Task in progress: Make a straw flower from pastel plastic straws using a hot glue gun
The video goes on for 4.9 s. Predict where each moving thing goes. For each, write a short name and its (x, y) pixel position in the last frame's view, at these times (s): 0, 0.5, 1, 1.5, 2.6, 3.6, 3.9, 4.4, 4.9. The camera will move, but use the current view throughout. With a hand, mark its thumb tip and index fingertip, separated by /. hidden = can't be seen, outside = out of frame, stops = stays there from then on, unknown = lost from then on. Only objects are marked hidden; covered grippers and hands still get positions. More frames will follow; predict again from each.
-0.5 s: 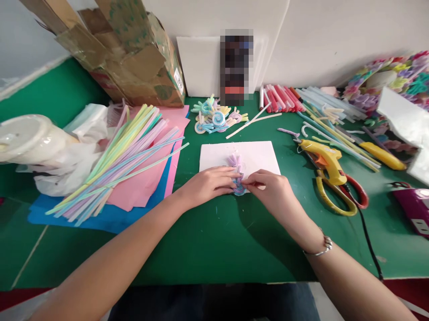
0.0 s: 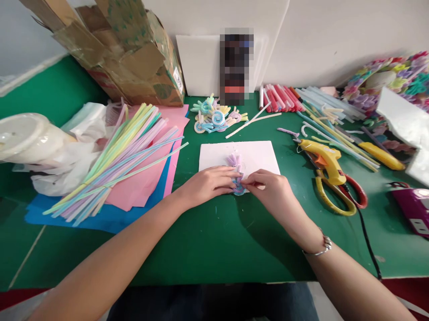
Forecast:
left hand: (233, 191)/(240, 190) (230, 188)/(239, 185) (236, 187)/(230, 189) (236, 186)/(230, 189) (234, 183)/(230, 185) (234, 194)/(237, 185) (235, 192)/(237, 185) (232, 190)/(238, 183) (233, 196)/(238, 190)
right hand: (246, 185)/(240, 187) (247, 180)/(242, 182) (245, 176)/(246, 178) (242, 179)/(244, 180) (248, 171)/(249, 178) (243, 177)/(247, 179) stops

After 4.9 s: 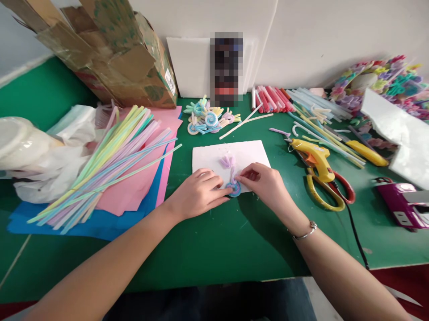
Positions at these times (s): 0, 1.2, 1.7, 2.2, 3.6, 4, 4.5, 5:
yellow hot glue gun: (314, 155) (314, 155) (314, 155) (314, 155) (312, 152) (291, 157) (300, 151) (253, 168)
purple and blue straw flower: (231, 176) (231, 177) (230, 175) (231, 176) (222, 194) stops
left hand: (227, 197)/(232, 190) (236, 201)/(224, 184) (230, 194)/(225, 187) (232, 190)/(225, 183) (226, 172)/(234, 185) (240, 176)/(246, 189) (210, 188)/(202, 173) (230, 183)/(239, 179)
right hand: (237, 178)/(241, 180) (252, 165)/(251, 169) (253, 165)/(251, 170) (251, 168)/(250, 170) (314, 162)/(315, 166) (293, 157)/(300, 156) (294, 172)/(298, 172) (255, 197)/(261, 192)

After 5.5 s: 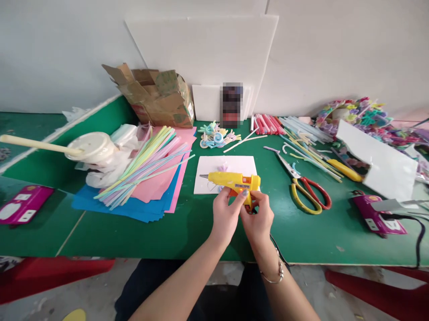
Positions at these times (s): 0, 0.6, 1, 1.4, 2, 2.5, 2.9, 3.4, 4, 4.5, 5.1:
yellow hot glue gun: (236, 182) (242, 183) (241, 183) (240, 183) (245, 183) (266, 192) (277, 197) (265, 196) (266, 194) (272, 195) (266, 193)
purple and blue straw flower: (223, 169) (223, 169) (223, 169) (223, 169) (223, 169) (223, 169) (224, 178) (227, 180) stops
left hand: (245, 188)/(244, 187) (256, 194)/(252, 189) (253, 195)/(250, 190) (252, 195)/(248, 190) (254, 194)/(251, 189) (269, 206)/(267, 201) (225, 195)/(229, 190) (230, 196)/(229, 190) (235, 193)/(232, 188) stops
right hand: (240, 199)/(247, 194) (259, 185)/(255, 184) (254, 188)/(254, 185) (251, 187)/(253, 186) (259, 187)/(255, 181) (259, 208)/(257, 211) (273, 208)/(266, 217) (264, 206)/(263, 217) (265, 203)/(266, 214) (269, 204)/(271, 216) (265, 202)/(267, 214)

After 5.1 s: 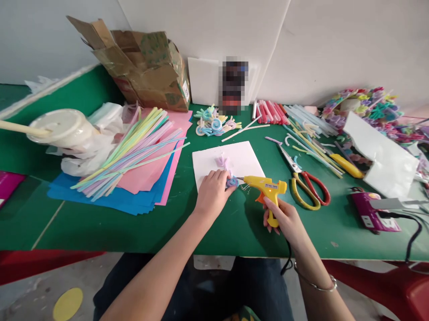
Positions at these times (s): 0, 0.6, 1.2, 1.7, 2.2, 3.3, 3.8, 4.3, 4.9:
yellow hot glue gun: (267, 188) (266, 187) (277, 192) (264, 206) (267, 216) (271, 199) (265, 197) stops
left hand: (233, 186)/(230, 182) (233, 186)/(230, 181) (234, 180)/(234, 180) (266, 215)/(269, 198) (267, 229)/(275, 215) (226, 188)/(227, 184) (232, 190)/(232, 184) stops
right hand: (265, 198)/(265, 210) (263, 196)/(264, 208) (269, 206)/(275, 222) (270, 219)/(267, 216) (275, 226)/(268, 219) (263, 212)/(267, 225) (259, 210)/(265, 223) stops

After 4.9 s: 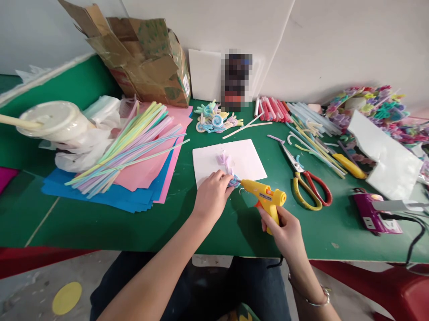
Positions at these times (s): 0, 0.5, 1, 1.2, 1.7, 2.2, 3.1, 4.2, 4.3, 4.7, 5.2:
yellow hot glue gun: (265, 195) (268, 196) (265, 191) (267, 192) (266, 194) (269, 197) (320, 188) (265, 192) (263, 197) (258, 202) (259, 209)
purple and blue straw flower: (230, 170) (231, 171) (230, 171) (230, 171) (230, 171) (230, 171) (223, 171) (220, 171) stops
left hand: (232, 186)/(233, 180) (232, 186)/(233, 181) (232, 186)/(232, 182) (232, 185)/(232, 182) (232, 186)/(233, 182) (232, 186)/(233, 181) (217, 187)/(219, 179) (227, 185)/(225, 180) (242, 191)/(235, 184) (257, 206)/(252, 188) (259, 216)/(246, 212)
right hand: (259, 209)/(264, 222) (261, 208)/(266, 224) (259, 204)/(266, 220) (260, 206)/(267, 223) (260, 208)/(266, 223) (263, 210)/(270, 228) (324, 192)/(307, 200) (264, 205)/(267, 219) (261, 209)/(263, 218) (259, 215)/(258, 201) (261, 224)/(263, 210)

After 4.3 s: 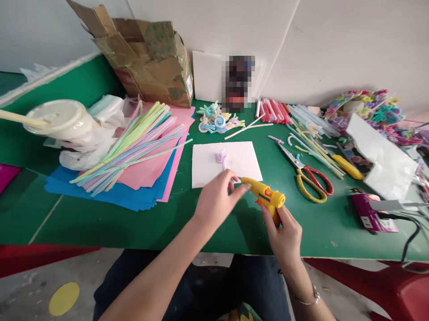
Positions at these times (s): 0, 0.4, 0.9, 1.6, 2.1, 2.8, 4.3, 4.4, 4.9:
yellow hot glue gun: (265, 196) (260, 201) (262, 207) (269, 192) (265, 191) (265, 190) (280, 181) (280, 176) (269, 164)
purple and blue straw flower: (223, 164) (223, 164) (223, 164) (226, 169) (226, 169) (227, 169) (224, 173) stops
left hand: (245, 190)/(238, 183) (260, 204)/(255, 187) (263, 213)/(250, 209) (220, 181)/(221, 176) (224, 186)/(227, 179) (225, 185)/(226, 179) (207, 178)/(206, 158) stops
right hand: (264, 207)/(265, 217) (261, 213)/(261, 200) (263, 222)/(266, 208) (269, 204)/(269, 219) (266, 203)/(267, 218) (266, 202)/(267, 217) (288, 187)/(275, 204) (287, 180)/(277, 197) (274, 166)/(275, 181)

